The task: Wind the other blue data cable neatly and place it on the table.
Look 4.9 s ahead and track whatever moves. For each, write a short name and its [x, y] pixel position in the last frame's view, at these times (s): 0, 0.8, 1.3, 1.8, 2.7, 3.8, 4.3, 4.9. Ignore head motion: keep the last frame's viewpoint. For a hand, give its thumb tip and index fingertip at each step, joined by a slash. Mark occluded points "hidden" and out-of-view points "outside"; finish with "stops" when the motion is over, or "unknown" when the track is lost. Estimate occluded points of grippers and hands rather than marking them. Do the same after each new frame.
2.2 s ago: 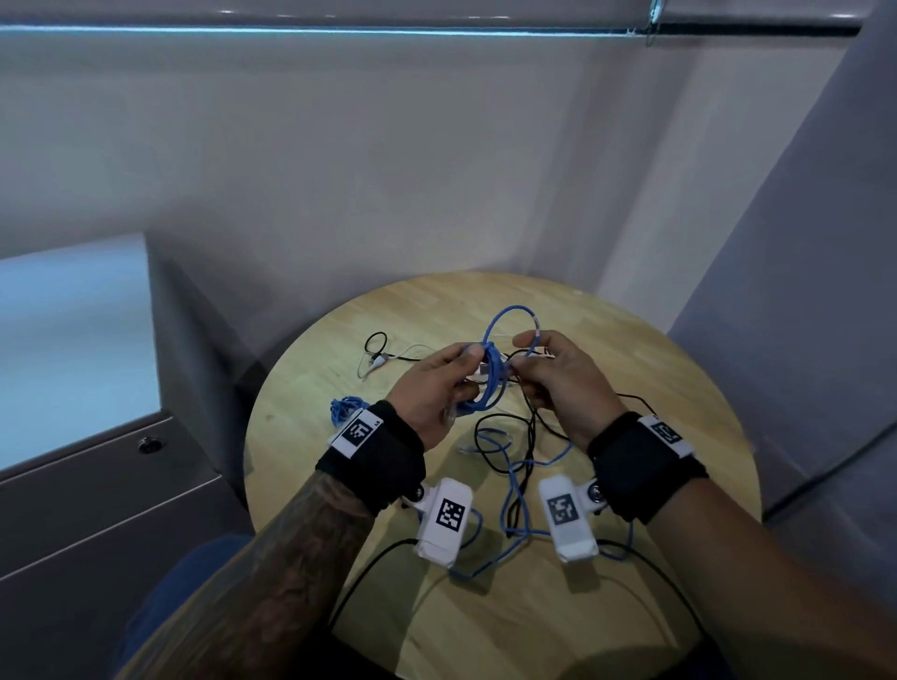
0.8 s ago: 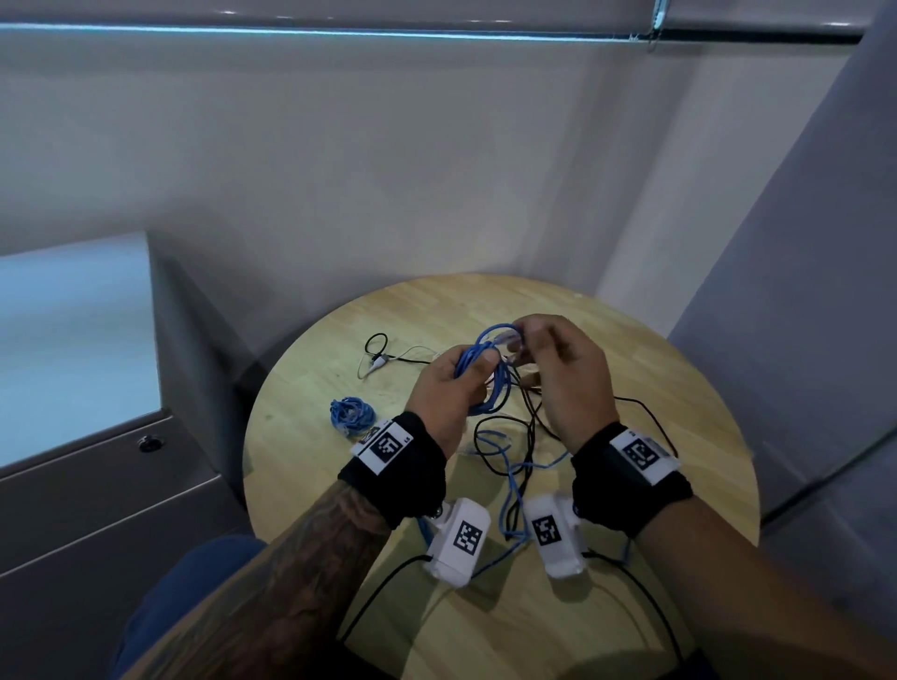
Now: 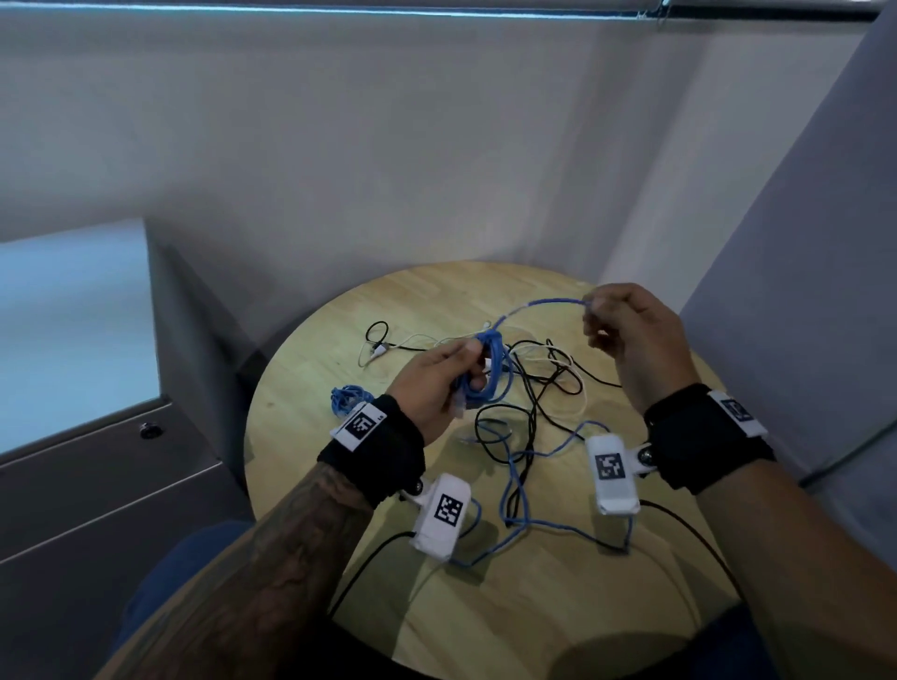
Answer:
blue data cable: [489, 365] [490, 358] [462, 366] [434, 408] [398, 380] stops
blue data cable: [516, 516] [516, 516] [516, 516] [480, 502] [519, 435] [562, 401] [492, 362] [508, 343]
left hand: [475, 346]/[492, 356] [481, 351]/[489, 344] [458, 347]/[458, 346] [442, 385]/[421, 398] [507, 339]/[511, 354] [526, 341]/[525, 300] [411, 280]/[425, 282] [521, 342]/[529, 350]
right hand: [594, 306]/[589, 305] [497, 373]/[484, 370] [483, 367]/[485, 401] [492, 444]/[499, 441] [521, 367]/[516, 367] [554, 322]/[540, 330] [534, 415]/[533, 421] [532, 316]/[535, 281]

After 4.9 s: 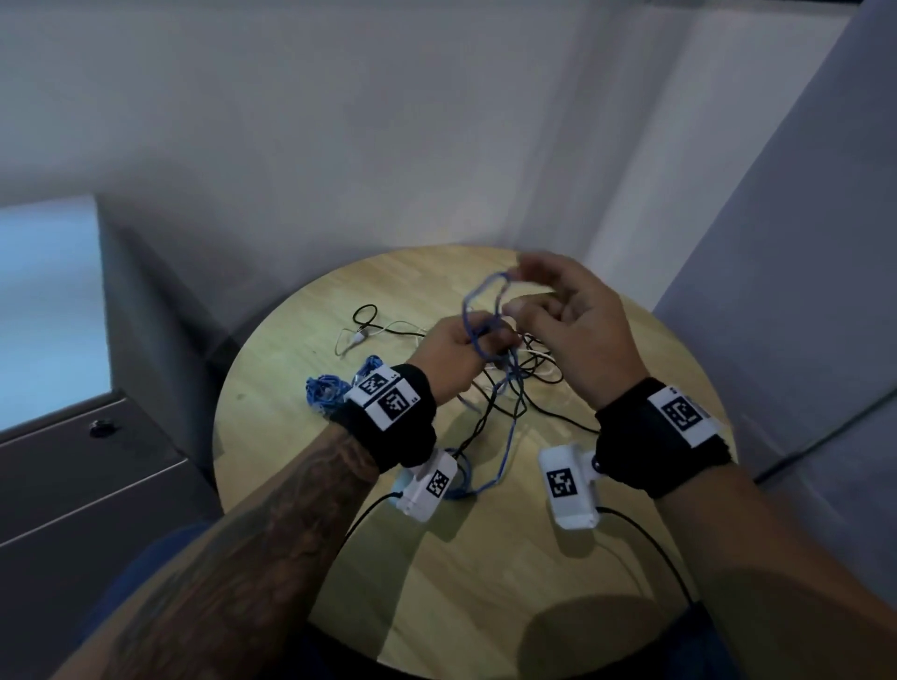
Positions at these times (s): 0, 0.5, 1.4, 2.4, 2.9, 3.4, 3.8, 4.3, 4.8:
blue data cable: [493, 336] [453, 301] [409, 271] [500, 441] [495, 420] [531, 474] [449, 464] [503, 562] [482, 548]
black cable: [519, 381] [510, 373] [546, 422] stops
left hand: [505, 329]/[513, 338] [460, 301]/[467, 316] [421, 265]/[442, 267] [506, 388]/[522, 398] [488, 352]/[493, 375] [486, 377]/[499, 393] [442, 378]/[454, 371] [465, 406]/[494, 413] [440, 389]/[459, 395]
right hand: [517, 302]/[519, 265] [516, 323]/[511, 330] [514, 434]/[531, 439] [496, 355]/[490, 366] [561, 300]/[564, 325] [536, 348]/[533, 359] [453, 488]/[457, 502] [496, 399]/[474, 397] [495, 446]/[505, 469]

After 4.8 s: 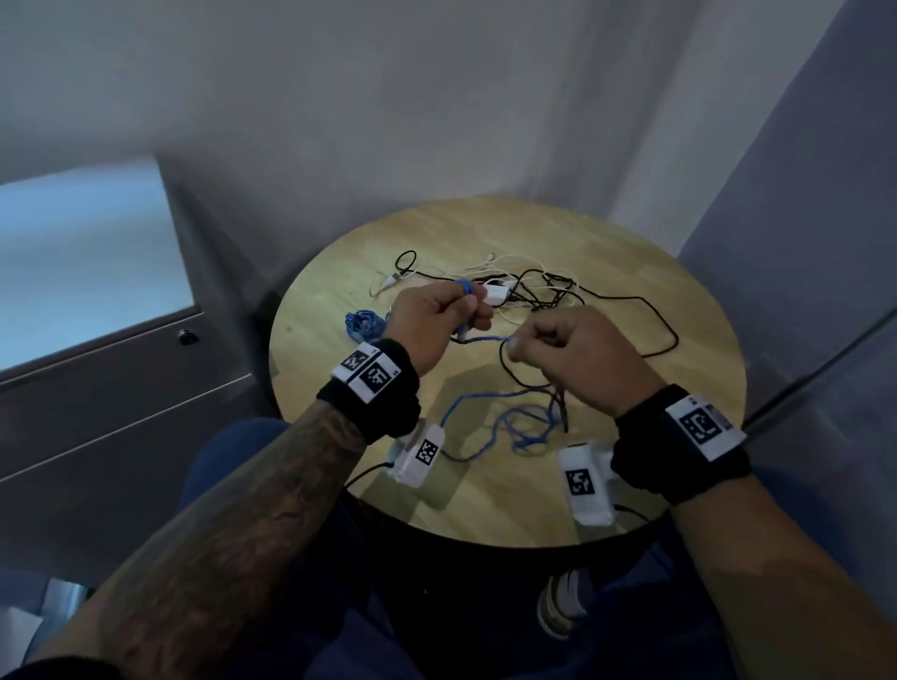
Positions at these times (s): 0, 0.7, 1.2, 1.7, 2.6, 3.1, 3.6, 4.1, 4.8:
blue data cable: [498, 400] [452, 310] [485, 345] [444, 296] [462, 301] [475, 347] [456, 327] [475, 342] [410, 292]
left hand: [464, 301]/[481, 306] [444, 279]/[459, 273] [488, 316]/[502, 341] [421, 260]/[432, 250] [448, 265]/[475, 266] [475, 316]/[492, 349] [441, 286]/[457, 287] [470, 329]/[478, 351] [369, 261]/[376, 274]
right hand: [511, 340]/[520, 360] [468, 356]/[458, 369] [510, 329]/[499, 334] [485, 383]/[479, 396] [478, 341]/[464, 354] [506, 304]/[511, 322] [473, 357]/[463, 372] [504, 333]/[508, 348] [523, 322]/[534, 349]

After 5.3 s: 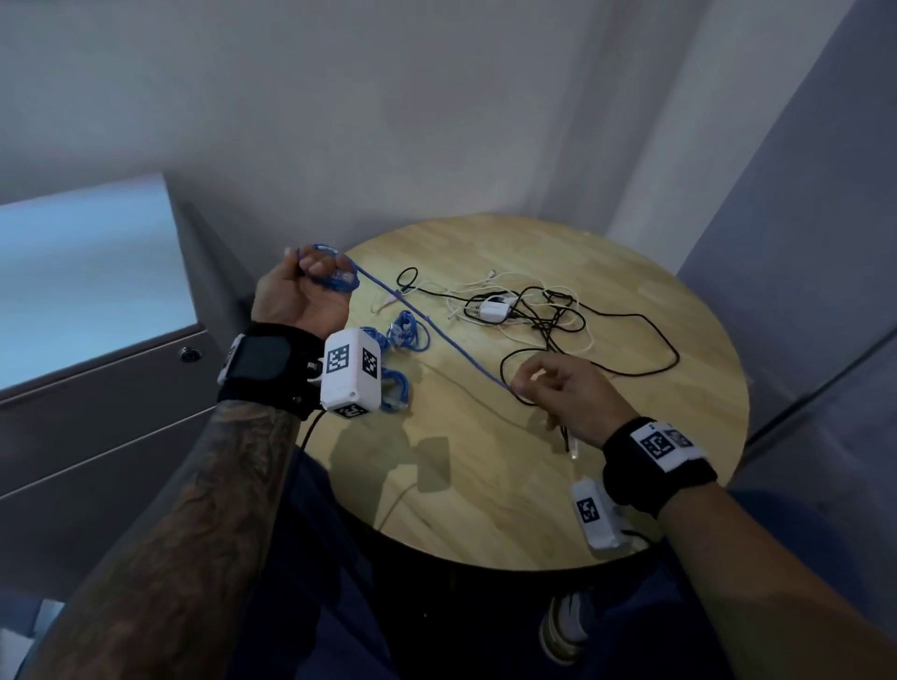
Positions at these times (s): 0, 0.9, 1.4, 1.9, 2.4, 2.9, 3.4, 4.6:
blue data cable: [336, 272] [482, 364] [482, 380] [485, 391] [469, 378] [479, 384] [484, 388] [476, 381]
left hand: [303, 248]/[305, 257] [477, 326]/[465, 359] [481, 349]/[486, 377] [487, 359]/[478, 390] [467, 338]/[446, 367] [469, 344]/[459, 377] [476, 352]/[472, 383] [456, 352]/[457, 386]
right hand: [515, 382]/[523, 392] [522, 356]/[518, 361] [494, 379]/[491, 384] [501, 391]/[484, 391] [538, 348]/[534, 369] [486, 386]/[491, 394] [498, 381]/[504, 390] [467, 379]/[485, 358]

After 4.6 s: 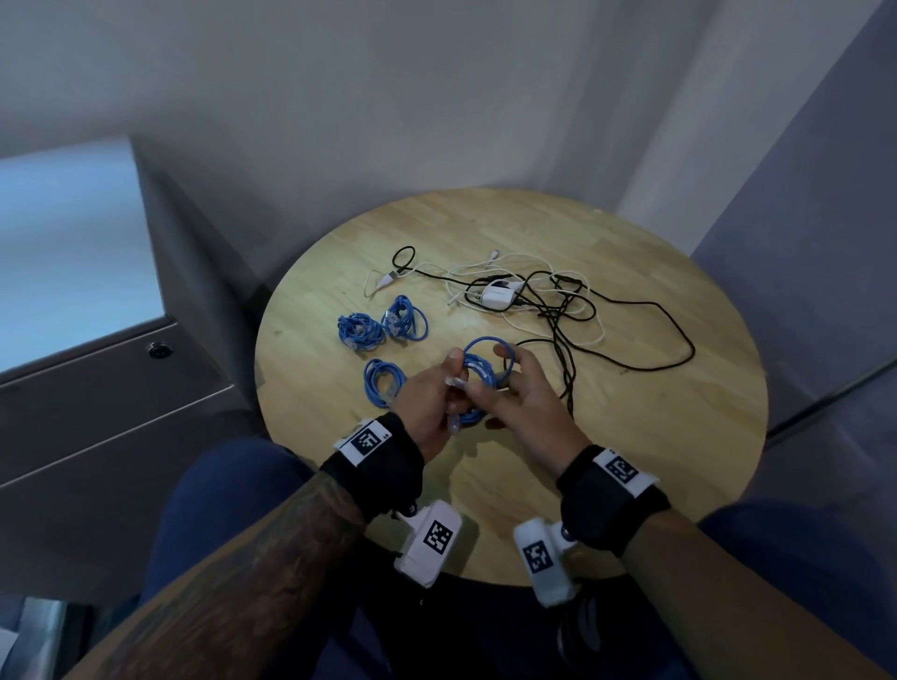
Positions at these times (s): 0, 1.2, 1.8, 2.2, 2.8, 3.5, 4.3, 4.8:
blue data cable: [479, 381] [501, 414] [479, 391] [482, 391] [494, 401] [484, 395] [502, 400] [487, 389]
left hand: [457, 349]/[458, 386] [508, 393]/[508, 406] [476, 370]/[491, 370] [483, 372]/[496, 373] [494, 380]/[500, 382] [499, 374]/[493, 388] [492, 388]/[504, 390] [483, 374]/[488, 366]
right hand: [470, 381]/[489, 355] [595, 300]/[600, 304] [502, 373]/[491, 364] [496, 357]/[491, 357] [503, 352]/[500, 375] [504, 367]/[519, 382] [550, 330]/[541, 331] [504, 363]/[491, 391]

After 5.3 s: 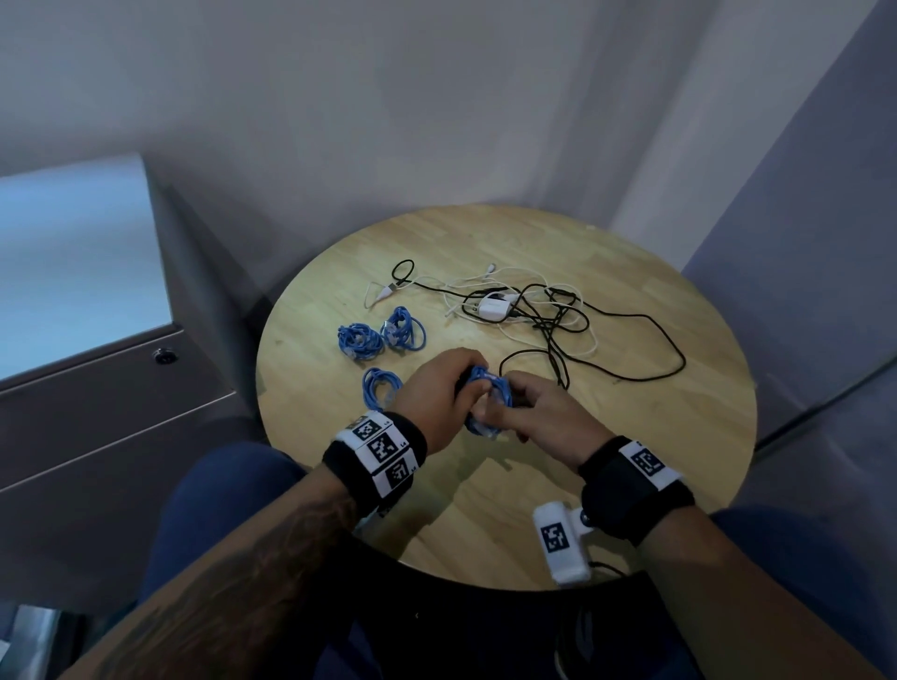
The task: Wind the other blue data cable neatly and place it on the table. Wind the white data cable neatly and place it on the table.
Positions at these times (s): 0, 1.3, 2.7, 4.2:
blue data cable: [488, 401] [463, 367] [463, 367] hidden
white data cable: [521, 300] [534, 306] [565, 214] [600, 228]
black cable: [554, 321] [554, 321] [603, 355] [589, 388]
left hand: [480, 373]/[482, 363] [519, 294]/[515, 286] [531, 213]/[537, 224] [615, 318]/[601, 336]
right hand: [475, 407]/[489, 409] [565, 302]/[567, 302] [613, 248]/[614, 253] [616, 188]/[610, 192]

